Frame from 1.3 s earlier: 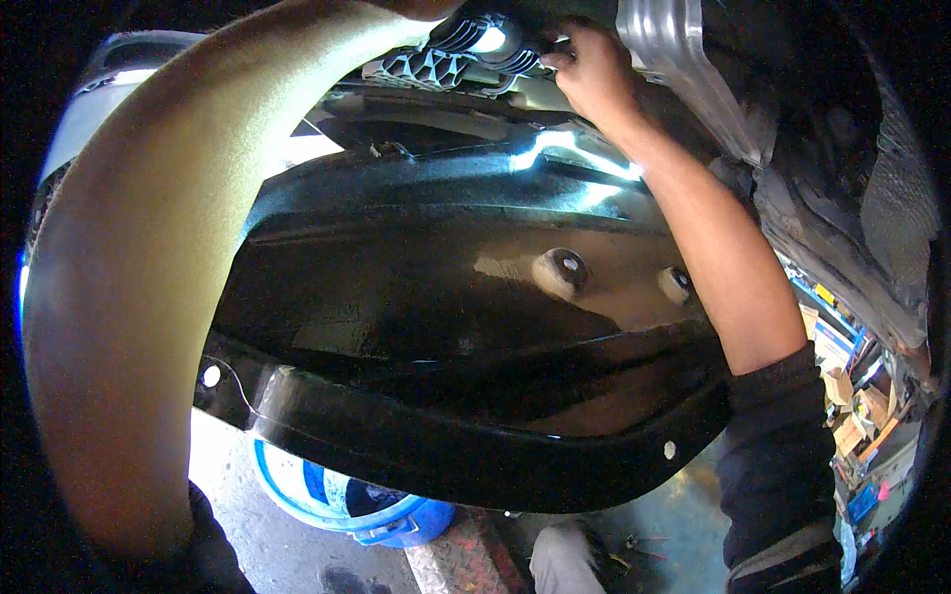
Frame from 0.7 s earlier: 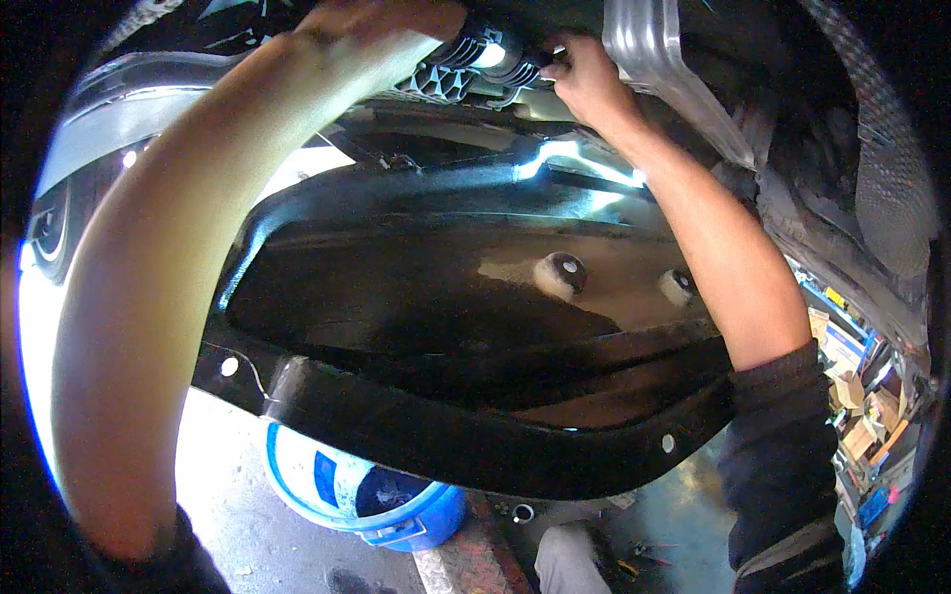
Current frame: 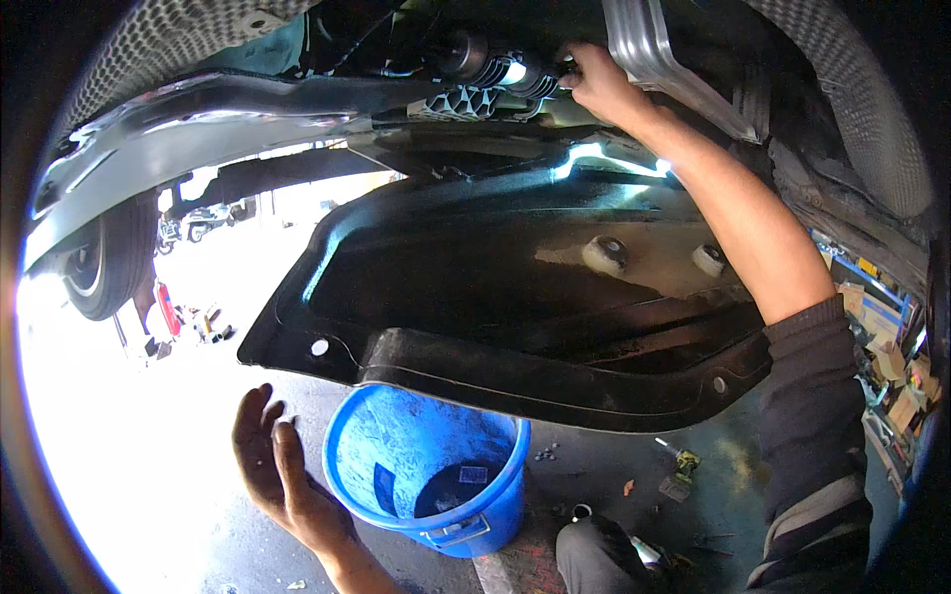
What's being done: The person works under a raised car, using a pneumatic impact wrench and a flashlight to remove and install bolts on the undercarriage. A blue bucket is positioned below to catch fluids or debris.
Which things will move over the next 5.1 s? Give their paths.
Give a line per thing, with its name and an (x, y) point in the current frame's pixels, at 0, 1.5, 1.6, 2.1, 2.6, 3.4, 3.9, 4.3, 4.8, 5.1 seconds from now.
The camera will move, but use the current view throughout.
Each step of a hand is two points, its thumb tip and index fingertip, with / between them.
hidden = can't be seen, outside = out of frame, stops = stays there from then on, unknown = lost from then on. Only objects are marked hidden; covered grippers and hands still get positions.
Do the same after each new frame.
black ribbed clamp: (538, 82) (528, 82) (526, 83) (527, 81) (530, 82) (510, 113) (451, 134) (449, 114) (692, 489) hidden
left hand: (268, 427)/(247, 397) (297, 428)/(280, 400) (300, 428)/(282, 399) (302, 428)/(284, 399) (291, 433)/(275, 402) (284, 442)/(251, 390) (435, 446)/(344, 369) (463, 410)/(385, 333) (434, 440)/(373, 369) (421, 441)/(347, 364)
right hand: (562, 76)/(558, 58) (552, 64)/(554, 52) (550, 65)/(553, 52) (544, 68)/(552, 52) (535, 68)/(549, 49) (536, 67)/(566, 60) (463, 134)/(461, 125) (454, 125)/(445, 106) (714, 498)/(704, 469) (619, 535)/(625, 532)

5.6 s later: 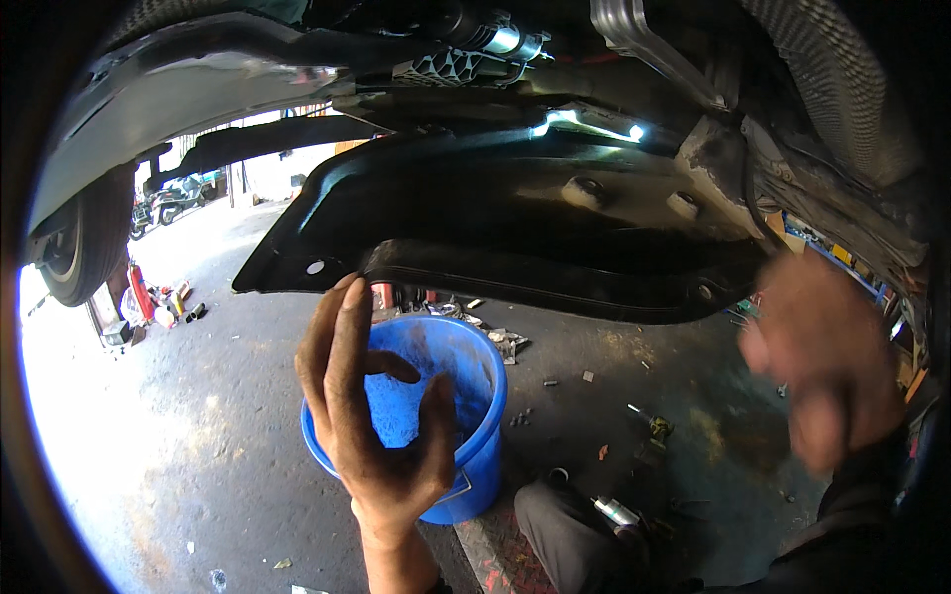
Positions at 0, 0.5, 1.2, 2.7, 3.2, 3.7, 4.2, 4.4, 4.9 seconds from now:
left hand: (425, 381)/(358, 290) (426, 364)/(366, 277) (426, 362)/(369, 278) (421, 368)/(384, 282) (424, 360)/(382, 282) (420, 367)/(384, 281) (423, 360)/(381, 288) (421, 366)/(384, 292) (411, 389)/(390, 303)
right hand: (764, 433)/(746, 361) (492, 32)/(499, 52) (491, 28)/(518, 30) (476, 31)/(501, 33) (480, 34)/(502, 37) (478, 29)/(507, 32) (472, 34)/(507, 31) (471, 35)/(511, 35) (467, 32)/(496, 35)

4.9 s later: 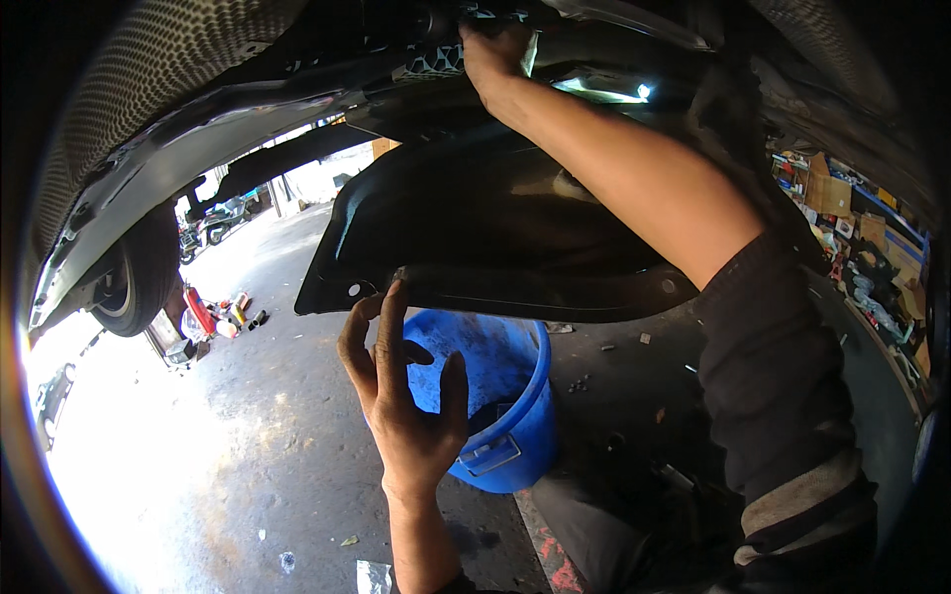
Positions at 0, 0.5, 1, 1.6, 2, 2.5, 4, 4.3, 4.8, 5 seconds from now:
left hand: (439, 360)/(402, 287) (443, 357)/(399, 286) (447, 360)/(398, 284) (445, 362)/(401, 285) (443, 365)/(402, 286) (445, 363)/(401, 287) (462, 353)/(416, 281) (462, 354)/(416, 280) (448, 359)/(406, 291) (450, 363)/(406, 289)
right hand: (454, 23)/(485, 18) (455, 26)/(489, 15) (459, 25)/(491, 24) (468, 16)/(495, 25) (465, 25)/(478, 34) (455, 26)/(489, 23) (428, 38)/(467, 28) (407, 44)/(448, 29) (463, 26)/(502, 16) (467, 26)/(509, 22)

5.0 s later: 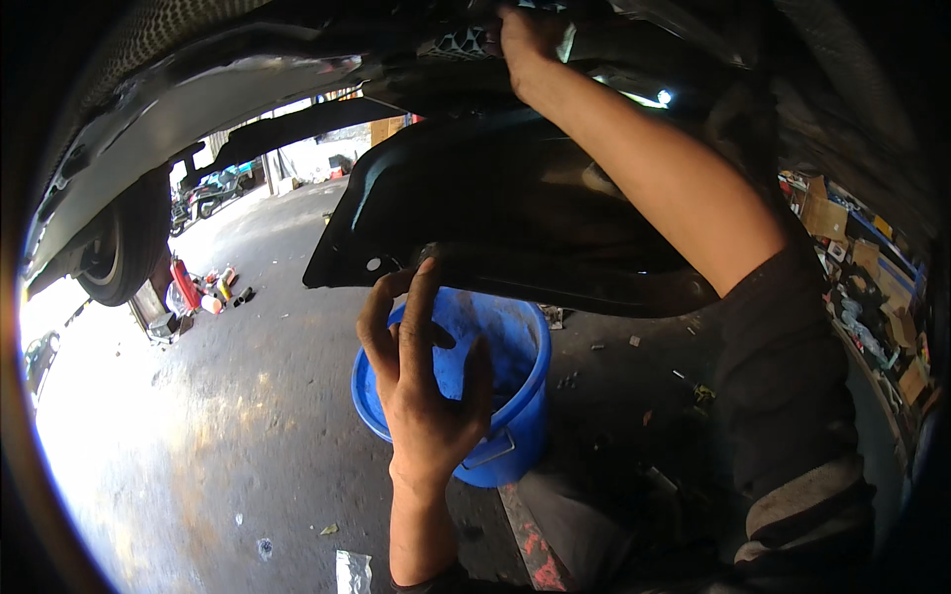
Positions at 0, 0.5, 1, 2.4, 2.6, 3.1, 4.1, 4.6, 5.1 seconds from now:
left hand: (464, 349)/(431, 265) (461, 350)/(432, 264) (462, 343)/(433, 266) (439, 324)/(412, 285) (424, 327)/(413, 297) (444, 332)/(410, 273) (458, 349)/(433, 269) stops
right hand: (498, 11)/(538, 13) (493, 14)/(530, 20) (495, 9)/(524, 11) (834, 259)/(860, 236) (833, 261)/(857, 237) (652, 69)/(685, 55) (496, 6)/(517, 10) (499, 7)/(504, 17) (503, 12)/(510, 17)

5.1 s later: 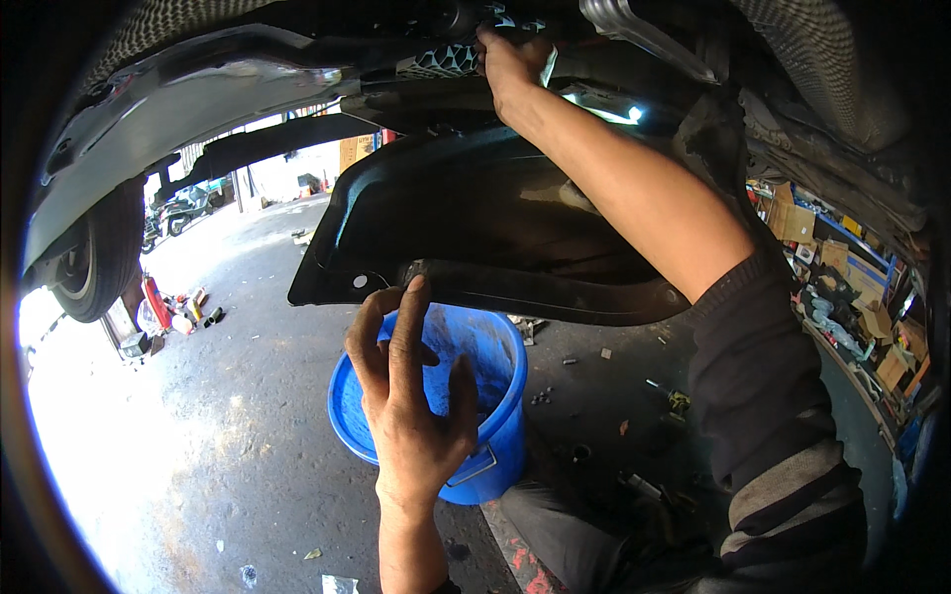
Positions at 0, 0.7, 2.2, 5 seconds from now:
left hand: (439, 362)/(422, 282) (443, 364)/(421, 286) (439, 373)/(418, 292) (484, 351)/(454, 283)

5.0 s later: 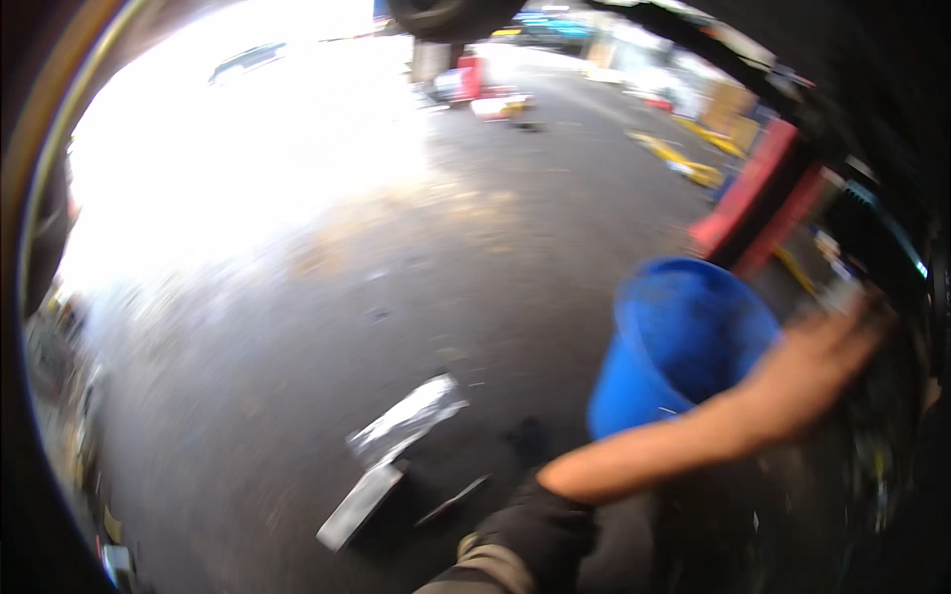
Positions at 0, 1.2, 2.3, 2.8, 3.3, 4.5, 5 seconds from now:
silver cylindrical fuel filter: (698, 569) (698, 569) (698, 569) (702, 573) (702, 560) (733, 569) (735, 581)
curved silver metal clamp: hidden (923, 251) (660, 539) stops
left hand: (831, 367)/(872, 311) (820, 329)/(877, 284) (783, 300)/(804, 279) (682, 484)/(687, 478) (651, 582)/(661, 563) (657, 576)/(684, 544) (660, 590)/(682, 559)

